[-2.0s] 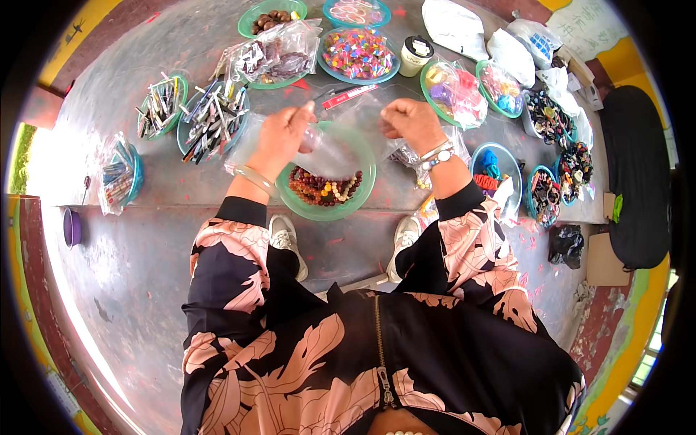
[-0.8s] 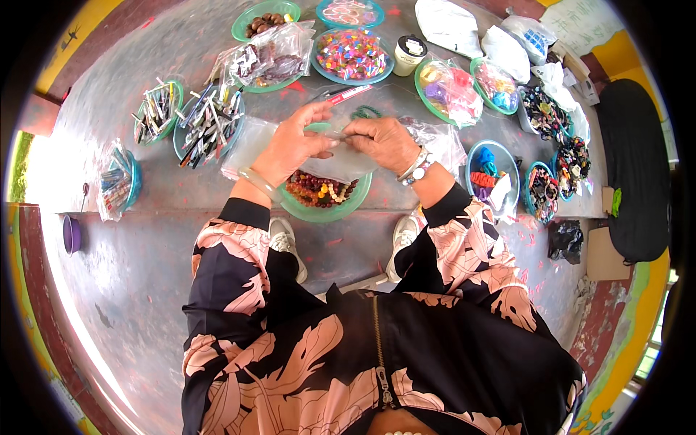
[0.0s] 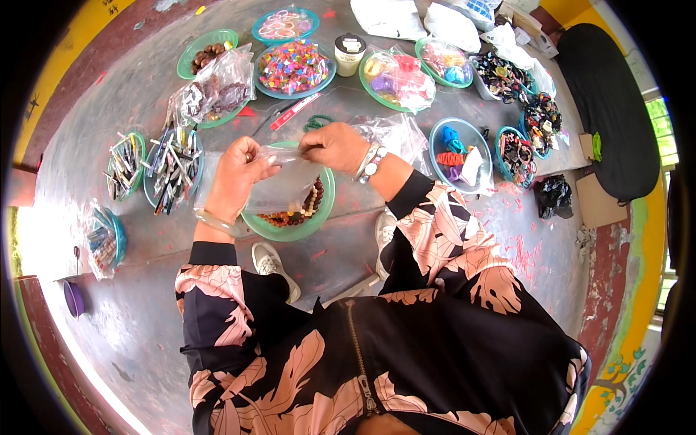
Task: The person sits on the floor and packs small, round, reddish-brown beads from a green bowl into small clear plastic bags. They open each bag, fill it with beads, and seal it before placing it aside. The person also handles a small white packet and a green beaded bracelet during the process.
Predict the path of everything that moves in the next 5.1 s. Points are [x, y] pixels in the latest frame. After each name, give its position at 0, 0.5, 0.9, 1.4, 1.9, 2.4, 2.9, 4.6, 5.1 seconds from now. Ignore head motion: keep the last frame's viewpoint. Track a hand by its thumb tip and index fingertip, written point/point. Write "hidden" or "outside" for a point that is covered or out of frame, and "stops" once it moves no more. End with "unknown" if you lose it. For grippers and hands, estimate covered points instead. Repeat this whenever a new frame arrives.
bunch of empty clear zip bags: [281, 182] [280, 168] [283, 186] [283, 193] [291, 218] [257, 232] [263, 215] [283, 174] [282, 177]
clear zip bag: hidden hidden hidden [363, 142] [304, 160] [274, 202] [288, 186] [282, 172] [282, 174]
dark red bead bracelet: hidden hidden hidden hidden [299, 171] [273, 202] [288, 187] hidden hidden
left hand: [268, 156]/[263, 155] [266, 145]/[269, 147] [262, 138]/[270, 163] [276, 144]/[276, 168] [294, 174]/[292, 153] [268, 197]/[264, 192] [265, 181]/[261, 180] [272, 153]/[270, 137] [271, 154]/[274, 149]
right hand: [308, 157]/[305, 151] [364, 120]/[361, 117] [377, 132]/[377, 127] [361, 138]/[365, 132] [317, 155]/[310, 148] [284, 198]/[277, 188] [286, 171]/[281, 168] [289, 158]/[290, 154] [291, 157]/[293, 153]

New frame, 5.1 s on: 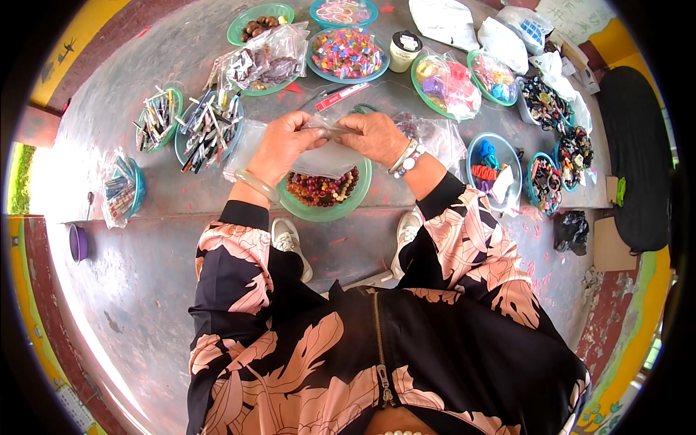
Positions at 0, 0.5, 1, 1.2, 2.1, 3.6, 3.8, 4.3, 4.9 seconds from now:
bunch of empty clear zip bags: [326, 156] [329, 149] [327, 155] [329, 158] [331, 167] [292, 198] [294, 201] [293, 190] [295, 183]
clear zip bag: hidden hidden hidden hidden hidden [319, 171] [322, 168] [323, 167] [323, 154]
left hand: [320, 132]/[322, 127] [319, 129]/[308, 129] [319, 130]/[321, 125] [322, 131]/[325, 126] [322, 119]/[317, 144] [297, 162]/[298, 156] [301, 164]/[303, 158] [301, 151]/[302, 148] [296, 140]/[299, 134]
right hand: [339, 138]/[341, 135] [346, 134]/[343, 136] [345, 139]/[343, 140] [348, 139]/[348, 140] [419, 124]/[421, 124] [325, 153]/[322, 150] [326, 155]/[324, 155] [329, 153]/[327, 150] [327, 146]/[329, 142]

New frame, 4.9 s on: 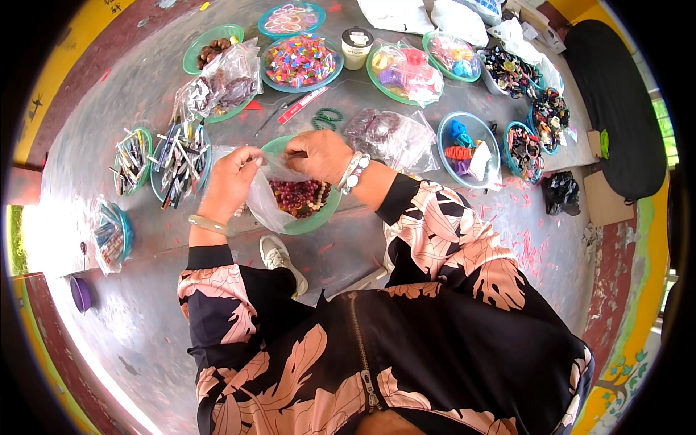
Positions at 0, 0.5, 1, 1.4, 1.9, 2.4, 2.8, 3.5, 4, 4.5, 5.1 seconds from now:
bunch of empty clear zip bags: [265, 202] [266, 197] [269, 195] [267, 196] [268, 194] [272, 189] [271, 189] [274, 193] [293, 197] [307, 159] [296, 166]
clear zip bag: [287, 169] [299, 163] [295, 164] [298, 160] [301, 157] [298, 155] [297, 156] [295, 143] [305, 156] [311, 121] [295, 160]
left hand: [259, 161]/[261, 154] [260, 153]/[259, 158] [260, 151]/[264, 145] [257, 147]/[263, 146] [259, 148]/[264, 144] [259, 148]/[263, 143] [256, 144]/[259, 145] [257, 143]/[261, 143] [284, 150]/[286, 148] [288, 158]/[286, 136] [284, 145]/[277, 114]
right hand: [289, 161]/[290, 157] [304, 140]/[304, 134] [308, 130]/[310, 130] stops

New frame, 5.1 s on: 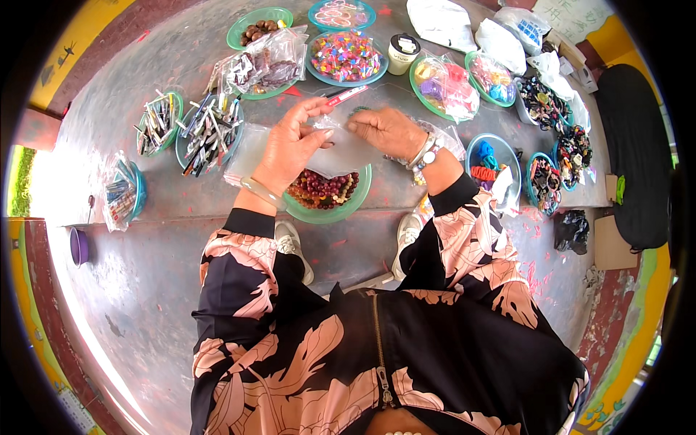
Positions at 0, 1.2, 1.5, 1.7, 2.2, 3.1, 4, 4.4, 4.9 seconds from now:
bunch of empty clear zip bags: [335, 154] [331, 138] [292, 124] [256, 112] [243, 158] [242, 160] [255, 153] stops
left hand: [328, 132]/[326, 101] [316, 147]/[314, 137] [267, 115]/[271, 109] [245, 121]/[251, 116] [244, 183]/[247, 182] [248, 177]/[247, 184] [235, 183]/[239, 197] [223, 136]/[229, 139] [353, 131]/[356, 135]
right hand: [353, 128]/[351, 129] [377, 100]/[375, 93] [352, 80]/[352, 77] [322, 74]/[322, 72] [282, 131]/[283, 131] [256, 161]/[257, 149] [340, 104]/[345, 107] [459, 139]/[465, 139] [441, 126]/[444, 129]

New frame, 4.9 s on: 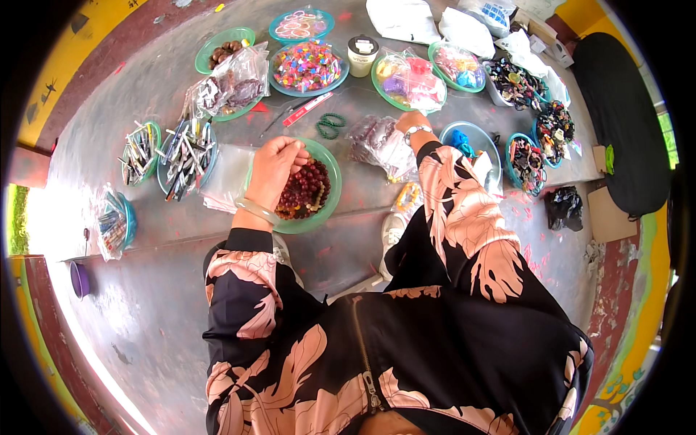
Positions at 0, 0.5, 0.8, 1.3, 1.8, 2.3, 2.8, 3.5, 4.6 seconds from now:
clear zip bag: hidden [395, 134] [291, 178] [265, 205] [276, 193] [279, 182] [277, 172] [267, 161] [270, 247]
dark red bead bracelet: hidden hidden [292, 182] [260, 192] [269, 180] hidden hidden hidden hidden
left hand: [298, 143]/[302, 147] [283, 139]/[288, 142] [273, 151]/[284, 146] [256, 181]/[255, 173] [250, 176]/[250, 167] [256, 166]/[258, 164] [252, 157]/[251, 154] [252, 148]/[250, 148] [271, 201]/[268, 201]
right hand: [398, 121]/[403, 123] [391, 101]/[390, 102] [305, 150]/[303, 151] [270, 180]/[269, 172] [282, 164]/[283, 160] [285, 157]/[284, 154] [299, 125]/[300, 125] [384, 121]/[392, 119] [288, 178]/[277, 163]

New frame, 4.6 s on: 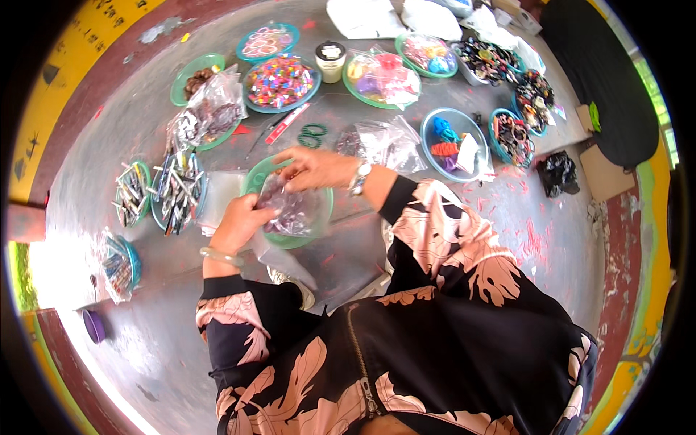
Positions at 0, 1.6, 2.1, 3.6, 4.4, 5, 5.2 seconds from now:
clear zip bag: [278, 258] [271, 236] [272, 231] [283, 192] [275, 192] [221, 164] [211, 169]
clear zip bag: [293, 207] [276, 188] [272, 178] [280, 185] [274, 189] [220, 162] [210, 168]
left hand: [275, 213]/[271, 212] [257, 182]/[252, 178] [245, 172]/[252, 177] [269, 183]/[258, 162] [259, 179]/[257, 179] [195, 191]/[196, 192] [181, 188]/[184, 190]
right hand: [289, 188]/[277, 174] [285, 161]/[292, 164] [286, 158]/[293, 161] [288, 176]/[283, 169] [280, 169]/[275, 161] [230, 116]/[231, 115] [229, 126]/[230, 125]

